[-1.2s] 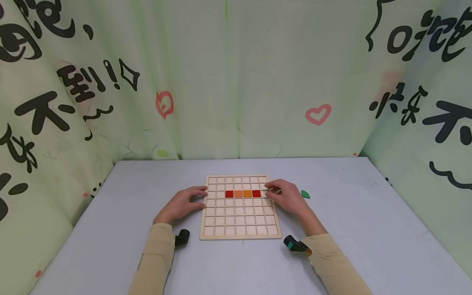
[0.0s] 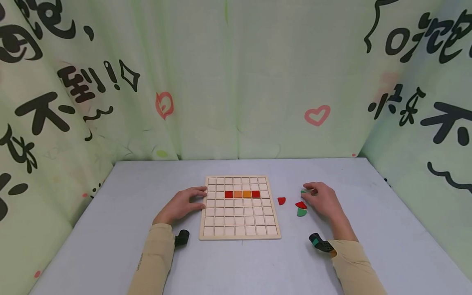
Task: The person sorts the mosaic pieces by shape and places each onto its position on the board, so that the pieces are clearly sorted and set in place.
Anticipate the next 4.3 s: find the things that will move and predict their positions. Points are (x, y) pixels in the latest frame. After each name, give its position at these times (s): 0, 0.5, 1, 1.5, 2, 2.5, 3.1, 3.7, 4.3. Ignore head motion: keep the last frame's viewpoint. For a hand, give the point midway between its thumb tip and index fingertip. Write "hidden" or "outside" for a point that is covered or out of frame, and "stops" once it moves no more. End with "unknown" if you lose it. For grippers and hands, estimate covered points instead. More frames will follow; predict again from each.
green quarter-circle mosaic piece: (304, 193) (303, 193) (299, 193) (295, 194) (292, 194) (283, 191) (255, 194) (235, 198) (230, 202)
right hand: (307, 190) (305, 191) (300, 191) (300, 192) (298, 193) (288, 191) (260, 193) (241, 198) (236, 203)

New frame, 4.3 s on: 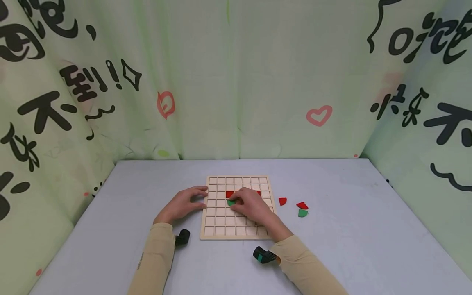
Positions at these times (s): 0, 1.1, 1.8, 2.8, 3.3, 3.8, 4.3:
right hand: (237, 203) (235, 202) (237, 202) (249, 195) (263, 192) (283, 194) (301, 197)

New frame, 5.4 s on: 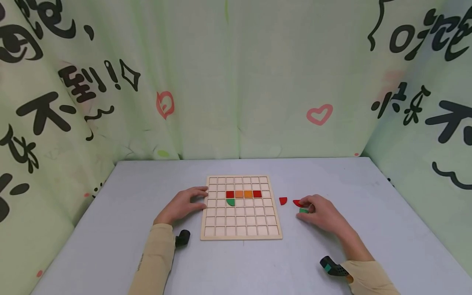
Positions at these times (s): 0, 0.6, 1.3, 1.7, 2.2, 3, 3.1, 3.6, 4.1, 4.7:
green quarter-circle mosaic piece: (303, 211) (299, 208) (299, 210) (303, 207) (297, 213) (289, 205) (283, 204) (258, 201) (241, 204) (239, 202)
right hand: (303, 209) (302, 207) (302, 209) (304, 206) (301, 211) (293, 204) (289, 203) (263, 201) (246, 203) (245, 202)

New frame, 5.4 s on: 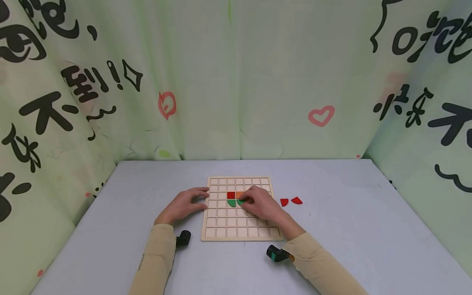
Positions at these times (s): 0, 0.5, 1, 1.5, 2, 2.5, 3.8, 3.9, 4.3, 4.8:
right hand: (247, 202) (247, 202) (247, 202) (249, 202) (265, 198) (294, 195) (301, 200) stops

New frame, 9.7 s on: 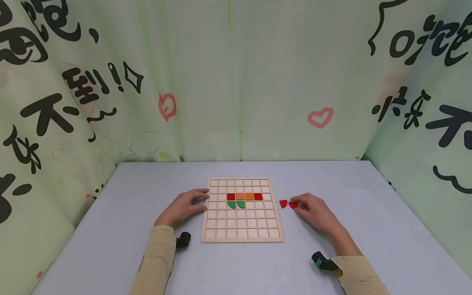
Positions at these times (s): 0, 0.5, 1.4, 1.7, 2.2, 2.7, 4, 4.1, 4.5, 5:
red quarter-circle mosaic piece: (293, 205) (281, 202) (258, 201) (255, 202) (251, 205) stops
right hand: (298, 203) (287, 202) (263, 200) (260, 201) stops

